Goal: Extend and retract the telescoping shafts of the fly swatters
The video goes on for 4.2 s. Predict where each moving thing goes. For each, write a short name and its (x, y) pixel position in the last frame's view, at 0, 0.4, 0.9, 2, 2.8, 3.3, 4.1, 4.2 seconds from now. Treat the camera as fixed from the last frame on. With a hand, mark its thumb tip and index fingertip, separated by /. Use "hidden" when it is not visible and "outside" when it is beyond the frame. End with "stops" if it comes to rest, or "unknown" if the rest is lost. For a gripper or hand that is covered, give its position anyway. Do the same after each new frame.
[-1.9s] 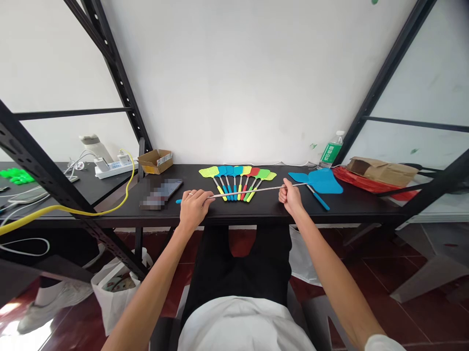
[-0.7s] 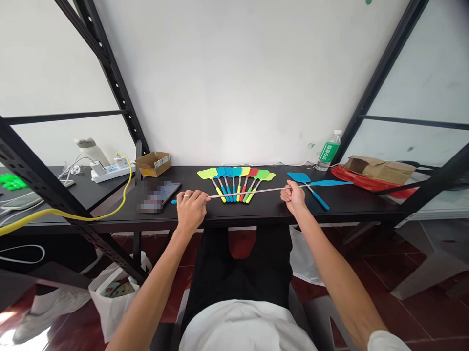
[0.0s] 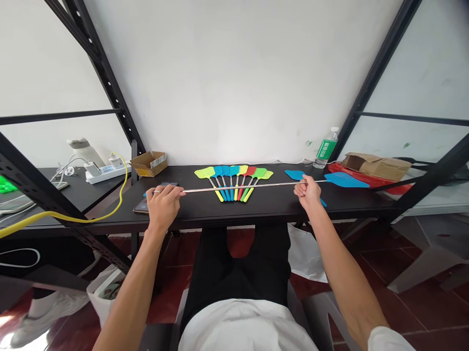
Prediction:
blue telescoping fly swatter: (256, 185) (255, 185) (251, 185) (227, 187) (229, 186) stops
left hand: (181, 192)/(184, 193) (175, 193)/(178, 194) (168, 193)/(171, 193) (187, 184)/(189, 197) (186, 190)/(188, 192) (187, 187)/(189, 191) stops
right hand: (301, 174)/(309, 187) (303, 174)/(310, 187) (302, 174)/(310, 187) (280, 175)/(284, 189) (280, 175)/(276, 185) stops

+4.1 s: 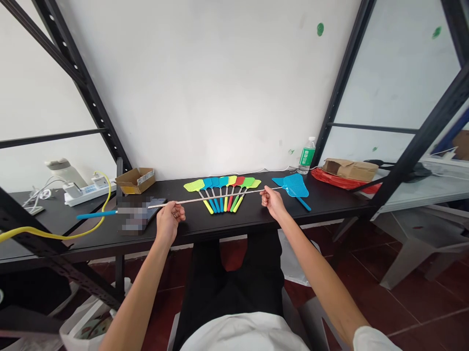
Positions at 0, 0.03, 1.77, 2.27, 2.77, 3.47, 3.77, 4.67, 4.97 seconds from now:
blue telescoping fly swatter: (219, 197) (219, 197) (223, 200) (225, 201) (216, 200) (208, 198) (212, 197) stops

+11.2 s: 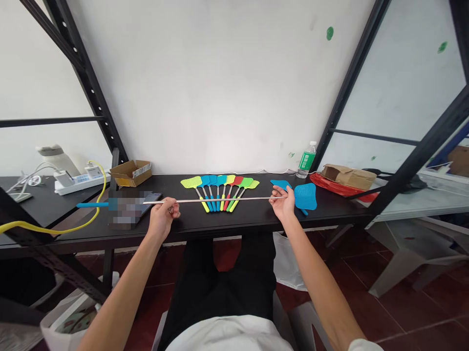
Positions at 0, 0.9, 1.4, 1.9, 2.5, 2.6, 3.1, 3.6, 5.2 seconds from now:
blue telescoping fly swatter: (212, 200) (211, 201) (213, 200) (210, 199) (200, 198) (200, 198) (207, 201) (205, 205) (195, 205)
left hand: (177, 200)/(175, 206) (177, 197)/(174, 211) (176, 199)/(174, 208) (172, 196)/(169, 211) (166, 196)/(161, 214) (166, 198)/(160, 215) (165, 200)/(159, 217) (171, 202)/(164, 221) (170, 202)/(161, 219)
right hand: (287, 186)/(277, 187) (287, 186)/(278, 187) (287, 185)/(278, 187) (284, 183)/(277, 184) (292, 184)/(289, 187) (298, 183)/(296, 186) (310, 188)/(309, 185) (306, 188)/(305, 187) (293, 187)/(293, 184)

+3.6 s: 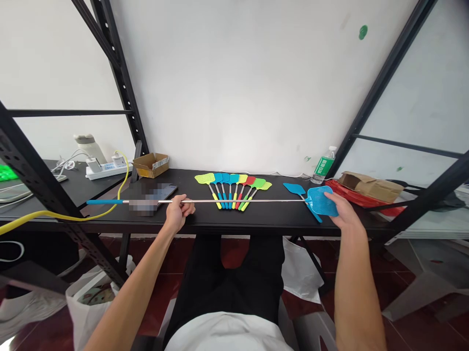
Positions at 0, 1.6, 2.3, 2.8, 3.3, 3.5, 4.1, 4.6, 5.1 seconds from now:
blue telescoping fly swatter: (218, 201) (210, 199) (197, 200) (196, 199) (196, 199) (197, 199) (223, 200) stops
right hand: (323, 193)/(322, 192) (309, 191)/(308, 188) unknown

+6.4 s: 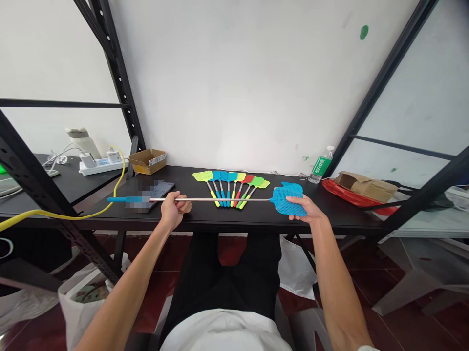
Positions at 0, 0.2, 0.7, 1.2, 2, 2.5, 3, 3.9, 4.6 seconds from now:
blue telescoping fly swatter: (210, 200) (208, 199) (203, 200) (226, 199) (261, 197) (261, 202) (260, 201) (256, 199) (255, 199)
left hand: (183, 192)/(174, 207) (183, 192)/(175, 207) (184, 192)/(177, 208) (177, 188)/(177, 208) (192, 193)/(184, 208) (211, 210)/(211, 212) stops
right hand: (284, 198)/(278, 193) (280, 198)/(274, 195) (271, 199)/(266, 198) (296, 197)/(287, 191) (332, 191)/(329, 187) (327, 188)/(329, 186) (322, 189)/(324, 188) (316, 186)/(319, 186) (313, 185)/(315, 185)

